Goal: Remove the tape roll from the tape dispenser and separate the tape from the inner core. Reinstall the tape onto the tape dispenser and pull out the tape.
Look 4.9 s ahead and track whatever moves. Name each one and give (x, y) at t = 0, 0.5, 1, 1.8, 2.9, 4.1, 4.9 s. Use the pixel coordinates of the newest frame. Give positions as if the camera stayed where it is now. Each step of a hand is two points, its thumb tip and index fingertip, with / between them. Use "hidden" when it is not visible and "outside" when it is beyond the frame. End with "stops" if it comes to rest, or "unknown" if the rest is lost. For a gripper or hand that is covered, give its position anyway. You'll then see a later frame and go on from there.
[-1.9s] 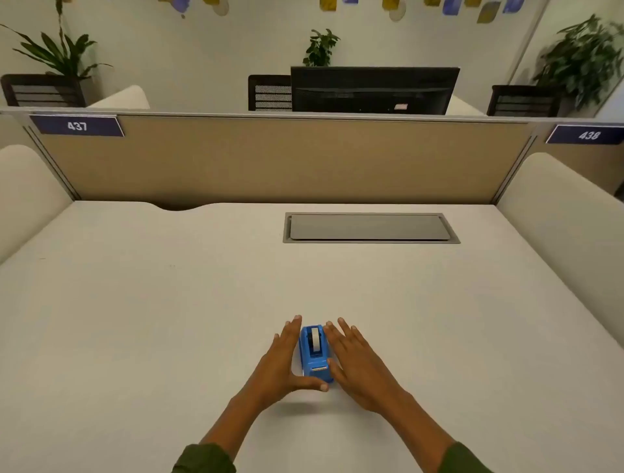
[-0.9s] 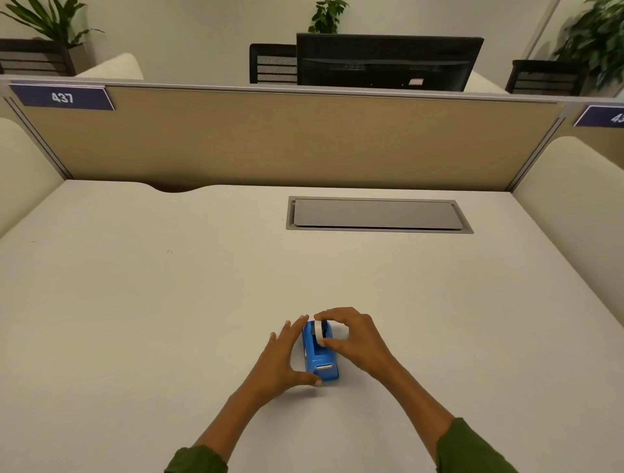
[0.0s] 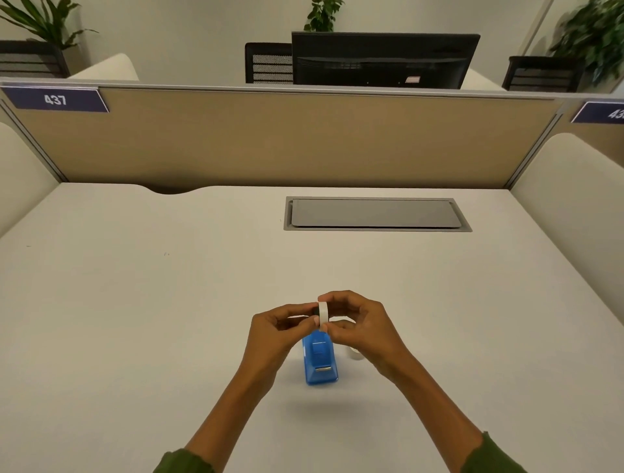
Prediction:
small white tape roll: (324, 314) (325, 288) (308, 283) stops
black plastic inner core: (317, 315) (300, 313) (293, 314) (314, 325) (333, 351) hidden (316, 328)
larger clear tape roll: (355, 352) (355, 352) (355, 352) (362, 337) (345, 347) (324, 359) (322, 328)
left hand: (318, 320)/(317, 306) (291, 311)/(295, 307) (289, 314)/(291, 306) (312, 327)/(312, 317) (330, 358)/(328, 340) (321, 359)/(319, 349) (329, 381)/(298, 313)
right hand: (322, 330)/(319, 303) (323, 298)/(322, 275) (309, 293)/(309, 269) (355, 351)/(357, 319) (345, 369)/(345, 328) (331, 366)/(326, 341) (323, 336)/(324, 319)

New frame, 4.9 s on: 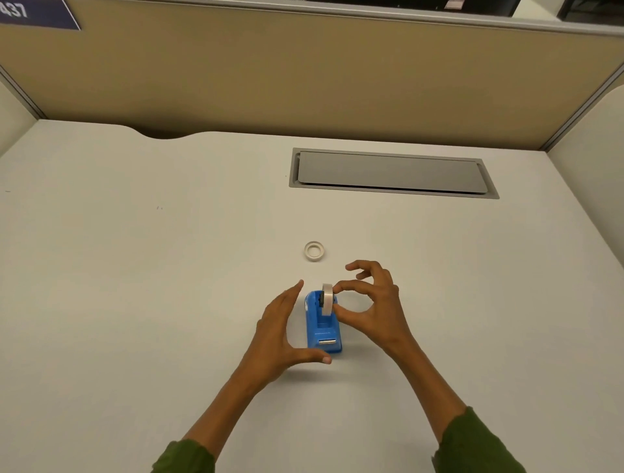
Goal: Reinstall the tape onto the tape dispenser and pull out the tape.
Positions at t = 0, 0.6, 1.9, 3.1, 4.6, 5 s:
left hand: (333, 356)/(302, 282) (332, 351)/(312, 285) (322, 319)/(314, 287) (325, 311)/(319, 286) stops
right hand: (328, 308)/(331, 290) (326, 311)/(326, 293) (320, 317)/(319, 286) (328, 308)/(326, 291) (327, 294)/(326, 288) (323, 308)/(326, 291)

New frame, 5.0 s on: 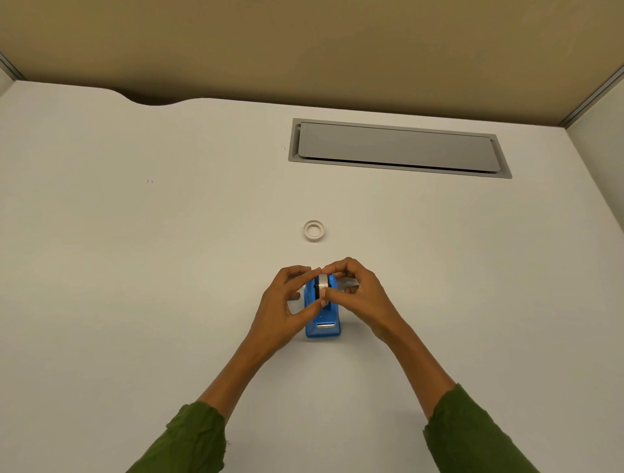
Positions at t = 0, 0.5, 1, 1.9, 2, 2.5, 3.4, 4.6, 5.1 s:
left hand: (324, 298)/(318, 268) (325, 298)/(317, 269) (324, 297)/(317, 267) (323, 298)/(316, 271) (323, 298)/(316, 271) (323, 298)/(315, 272) (314, 285)/(319, 277) (316, 282)/(317, 275) (329, 301)/(320, 270)
right hand: (322, 290)/(325, 273) (322, 271)/(323, 270) (325, 275)/(325, 269) (324, 284)/(325, 274) (324, 281)/(324, 274) (323, 286)/(324, 272) (325, 291)/(324, 270) (325, 281)/(326, 280) (329, 280)/(329, 275)

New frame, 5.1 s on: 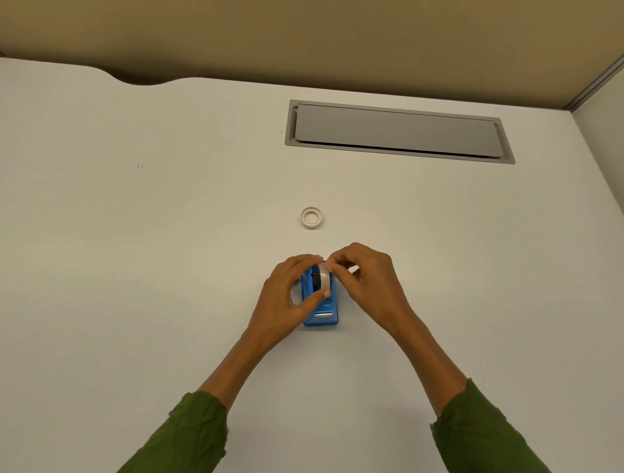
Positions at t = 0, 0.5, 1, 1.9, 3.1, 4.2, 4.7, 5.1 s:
left hand: (327, 289)/(318, 258) (326, 288)/(321, 259) (327, 287)/(320, 258) (325, 288)/(318, 258) (335, 329)/(318, 251) (330, 320)/(323, 261) stops
right hand: (327, 268)/(328, 263) (321, 270)/(324, 269) (325, 262)/(323, 265) (323, 271)/(321, 264) (327, 278)/(327, 276) (336, 303)/(334, 306) (329, 320)/(332, 314) (329, 320)/(331, 314)

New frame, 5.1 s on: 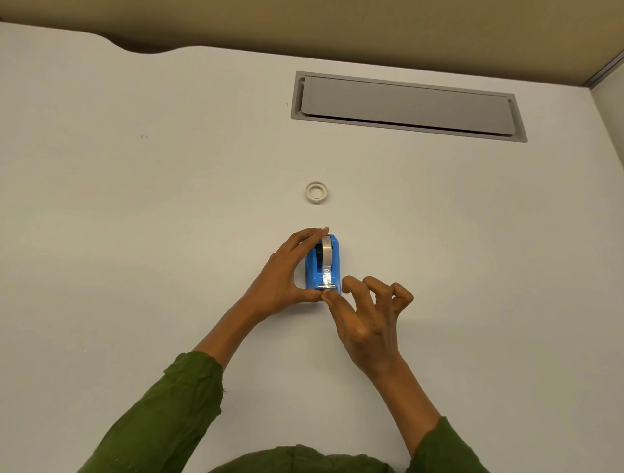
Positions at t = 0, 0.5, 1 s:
left hand: (333, 295)/(326, 230) (333, 295)/(326, 230) (331, 301)/(312, 225)
right hand: (332, 292)/(334, 286) (333, 298)/(334, 288) (359, 302)/(360, 295)

